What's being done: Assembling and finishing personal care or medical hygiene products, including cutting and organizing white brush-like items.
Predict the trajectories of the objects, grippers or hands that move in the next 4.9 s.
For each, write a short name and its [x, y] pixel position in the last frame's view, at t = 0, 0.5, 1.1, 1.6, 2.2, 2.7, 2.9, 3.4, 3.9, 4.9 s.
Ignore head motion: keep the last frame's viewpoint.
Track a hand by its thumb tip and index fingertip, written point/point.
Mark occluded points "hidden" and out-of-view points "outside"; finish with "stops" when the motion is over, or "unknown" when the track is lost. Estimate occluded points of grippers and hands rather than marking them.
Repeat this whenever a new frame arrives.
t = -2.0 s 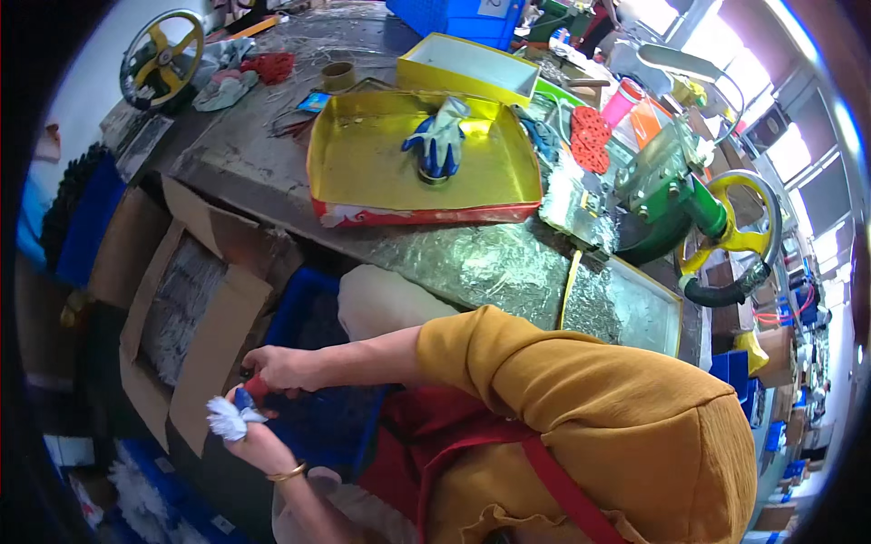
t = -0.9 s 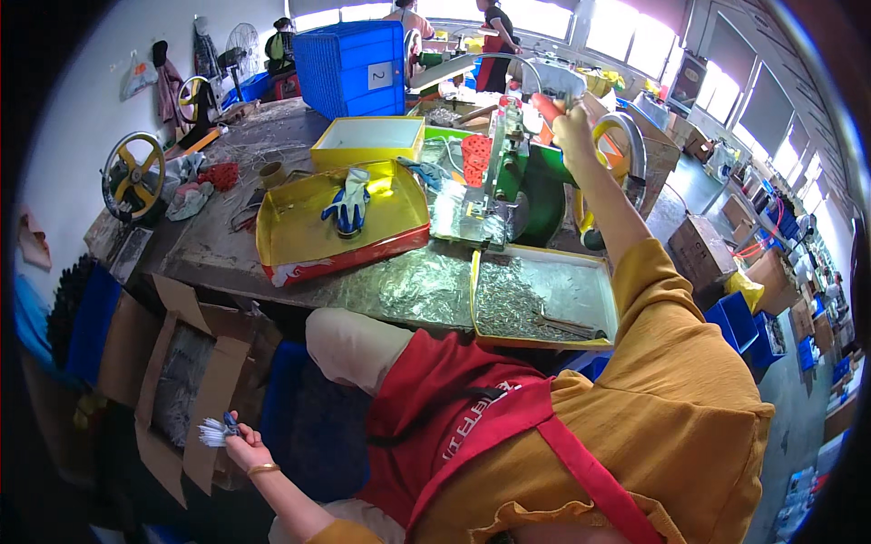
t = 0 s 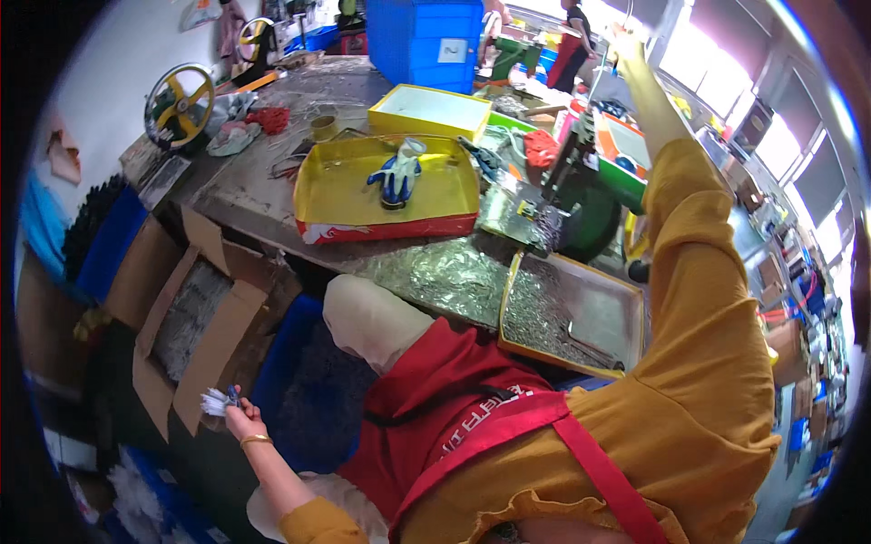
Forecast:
bunch of white plastic brush picks: [215, 403] [217, 398] [209, 350] [204, 266] [180, 267] [183, 271] [181, 281] [181, 254] [203, 250] [207, 262]
blue-handled thread snips: hidden [355, 141] [350, 213] hidden hidden hidden hidden hidden [332, 225] [332, 224]
white gooseneck LED lamp: [612, 41] [259, 111] [291, 231] [256, 221] [223, 232] [223, 232] [216, 240] [227, 226] [240, 224] [237, 233]
left hand: [229, 397]/[231, 386] [230, 394]/[234, 381] [227, 333]/[240, 324] [230, 251]/[246, 250] [206, 258]/[216, 258] [207, 263]/[218, 261] [202, 274]/[213, 273] [205, 246]/[217, 241] [227, 239]/[225, 223] [223, 256]/[225, 240]
right hand: [610, 30]/[607, 31] [314, 114]/[315, 120] [311, 208]/[310, 210] [304, 212]/[303, 219] [292, 225]/[290, 223] [286, 224]/[297, 217] [283, 223]/[299, 206] [292, 219]/[294, 219] [302, 209]/[296, 205] [300, 219]/[299, 214]

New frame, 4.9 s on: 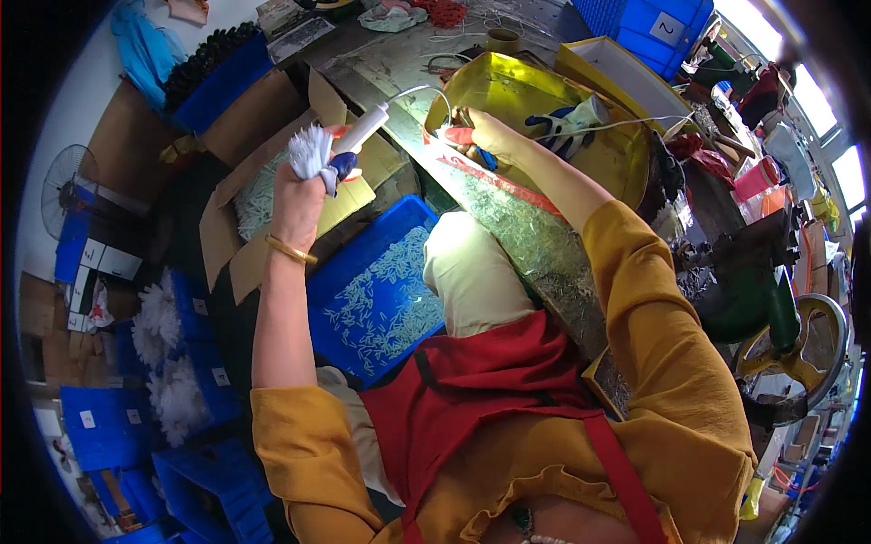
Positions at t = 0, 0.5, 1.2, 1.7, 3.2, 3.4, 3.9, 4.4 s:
bunch of white plastic brush picks: [312, 152] [300, 171] [278, 274] [279, 227] [394, 127] [400, 135] [416, 46] [479, 48]
blue-handled thread snips: [479, 152] [468, 198] [444, 300] [497, 131] [459, 115] [454, 120] [476, 142] [508, 128]
white gooseneck LED lamp: [362, 131] [343, 148] [331, 155] [331, 155] [414, 98] [415, 101] [444, 53] [499, 60]
red tin lid with gold interior: [542, 136] [542, 136] [542, 136] [542, 136] [533, 121] [526, 115] [530, 116] [566, 119]
left hand: [335, 152]/[344, 132] [332, 174]/[334, 170] [297, 272]/[315, 268] [300, 219]/[311, 208] [390, 147]/[393, 144] [404, 149]/[404, 139] [423, 62]/[416, 75] [482, 67]/[471, 74]
right hand: [445, 132]/[445, 125] [436, 133]/[435, 126] [426, 246]/[411, 235] [497, 152]/[490, 131] [465, 128]/[472, 123] [463, 135]/[470, 129] [486, 149]/[485, 143] [524, 146]/[532, 139]

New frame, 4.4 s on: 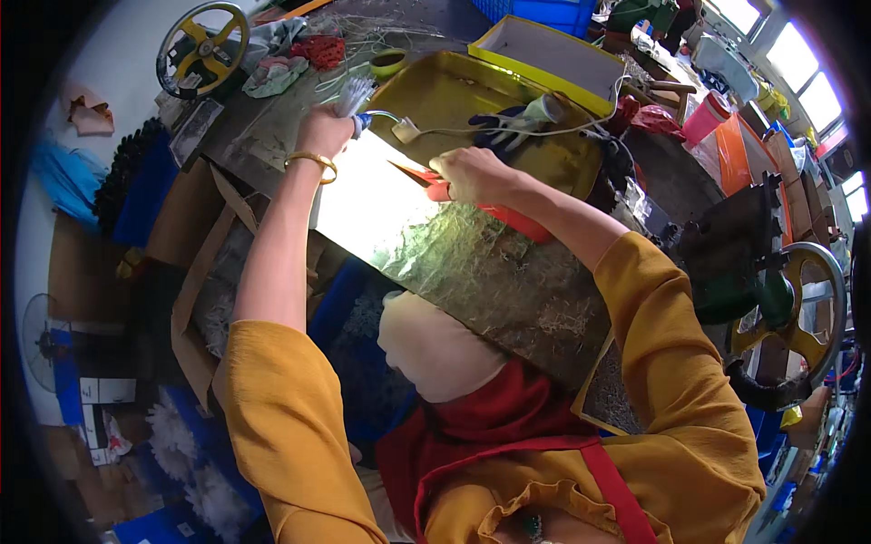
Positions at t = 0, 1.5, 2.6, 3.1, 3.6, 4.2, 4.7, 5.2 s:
bunch of white plastic brush picks: [352, 98] outside [413, 40] [412, 14] [404, 34] [358, 68] [390, 24] [271, 131]
white gooseneck LED lamp: [370, 116] [270, 124] [381, 105] [385, 94] [383, 120] [381, 125] [382, 76] [267, 216]
red tin lid with gold interior: [476, 139] [431, 155] [428, 195] [428, 195] [428, 195] [428, 195] [428, 195] [418, 192]
left hand: [363, 119]/[355, 131] outside [420, 63]/[421, 70] [423, 38]/[422, 46] [414, 56]/[417, 62] [358, 88]/[380, 91] [385, 50]/[396, 54] [286, 174]/[299, 155]
right hand: [438, 188]/[446, 176] [487, 49]/[468, 47] [448, 99]/[451, 84] [447, 70]/[450, 71] [442, 100]/[440, 102] [448, 101]/[439, 93] [473, 83]/[477, 73] [437, 163]/[433, 148]

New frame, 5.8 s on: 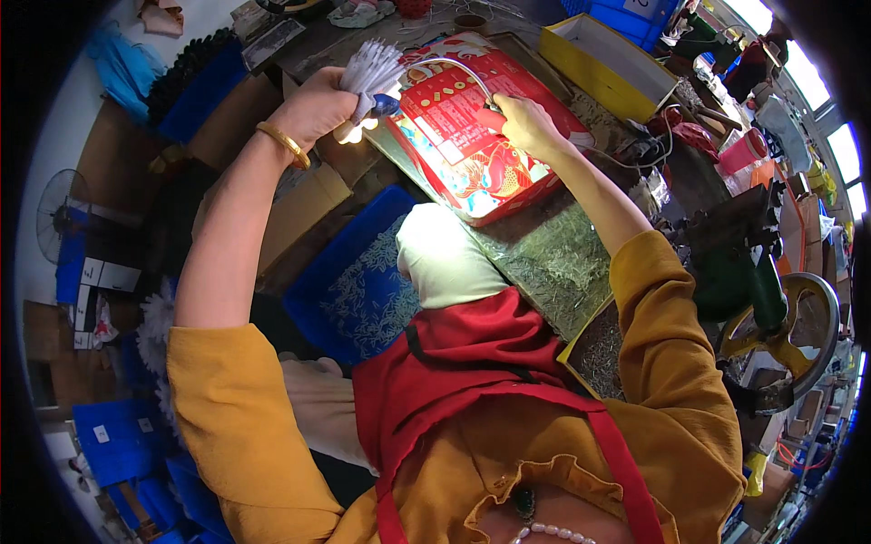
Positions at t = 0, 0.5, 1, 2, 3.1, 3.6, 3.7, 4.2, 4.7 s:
bunch of white plastic brush picks: [370, 73] [398, 70] [333, 97] [343, 176] [261, 161] [269, 169] [257, 176] [235, 225] [330, 291]
white gooseneck LED lamp: [354, 125] [376, 105] [335, 116] [324, 140] [303, 166] [326, 170] [322, 175] stops
left hand: [376, 104]/[387, 95] [370, 93]/[385, 89] [332, 136]/[340, 126] [307, 164]/[323, 149] [267, 171]/[280, 161] [281, 186]/[299, 178] [270, 192]/[287, 180] [253, 222]/[269, 215] [343, 294]/[356, 290]
right hand: [492, 118]/[495, 106] [472, 128]/[476, 117] [458, 138]/[450, 108] [458, 125]/[440, 116] [455, 128]/[443, 113] [465, 122]/[440, 100] [466, 122]/[441, 96] [472, 96]/[450, 62] [392, 270]/[384, 284]

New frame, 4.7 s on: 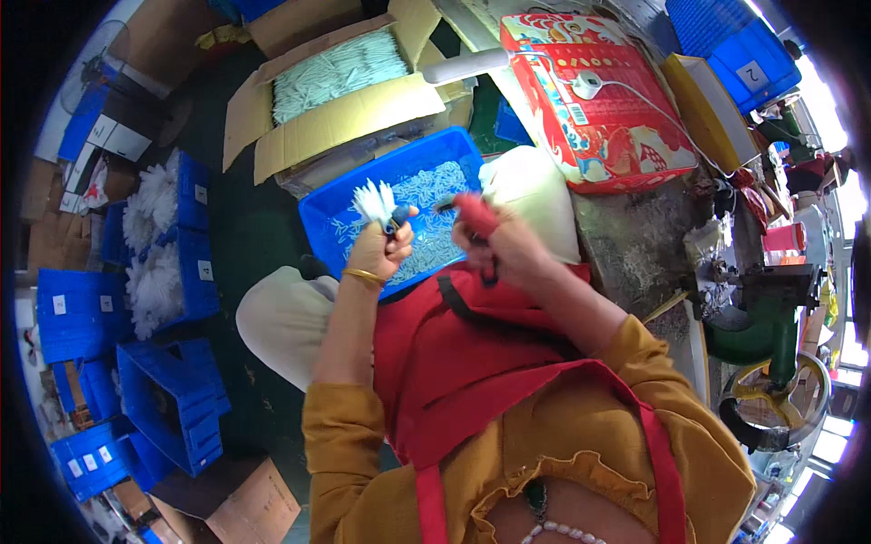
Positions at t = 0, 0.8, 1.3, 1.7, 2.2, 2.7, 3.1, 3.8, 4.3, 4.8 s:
bunch of white plastic brush picks: [376, 205] [393, 196] [376, 199] [384, 201] [376, 198] [381, 210] [378, 212] [378, 204] [381, 204] [363, 203]
blue-handled thread snips: [463, 218] [436, 187] [443, 189] [443, 185] [445, 189] [441, 199] [441, 197] [440, 188] [444, 188] [442, 200]
left hand: [390, 213]/[405, 214] [407, 208]/[413, 209] [400, 204]/[410, 207] [406, 208]/[414, 210] [395, 205]/[407, 205] [398, 213]/[411, 214] [400, 216]/[411, 212] [399, 211]/[410, 211] [404, 216]/[411, 214] [387, 210]/[402, 208]
right hand: [478, 200]/[467, 211] [409, 191]/[411, 196] [416, 188]/[418, 190] [412, 191]/[420, 184] [418, 198]/[419, 195] [415, 208]/[418, 211] [413, 201]/[414, 207] [411, 194]/[416, 201] [414, 197]/[419, 194] [420, 203]/[417, 201]

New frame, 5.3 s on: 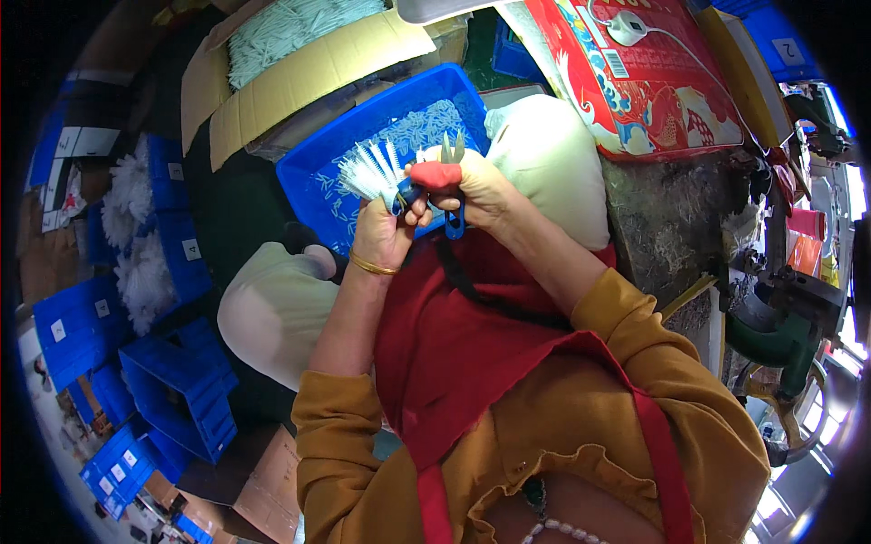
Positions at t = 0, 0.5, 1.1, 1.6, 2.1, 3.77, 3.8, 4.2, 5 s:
blue-handled thread snips: [453, 171] [449, 149] [443, 188] [452, 163] [457, 166] [457, 157] [458, 158] [461, 140] [445, 180]
right hand: [421, 165]/[421, 175] [416, 158]/[420, 154] [411, 176]/[414, 176] [415, 180]/[423, 179] [422, 168]/[422, 170] [422, 167]/[423, 172] [421, 165]/[423, 170] [426, 147]/[436, 150] [420, 178]/[419, 172]

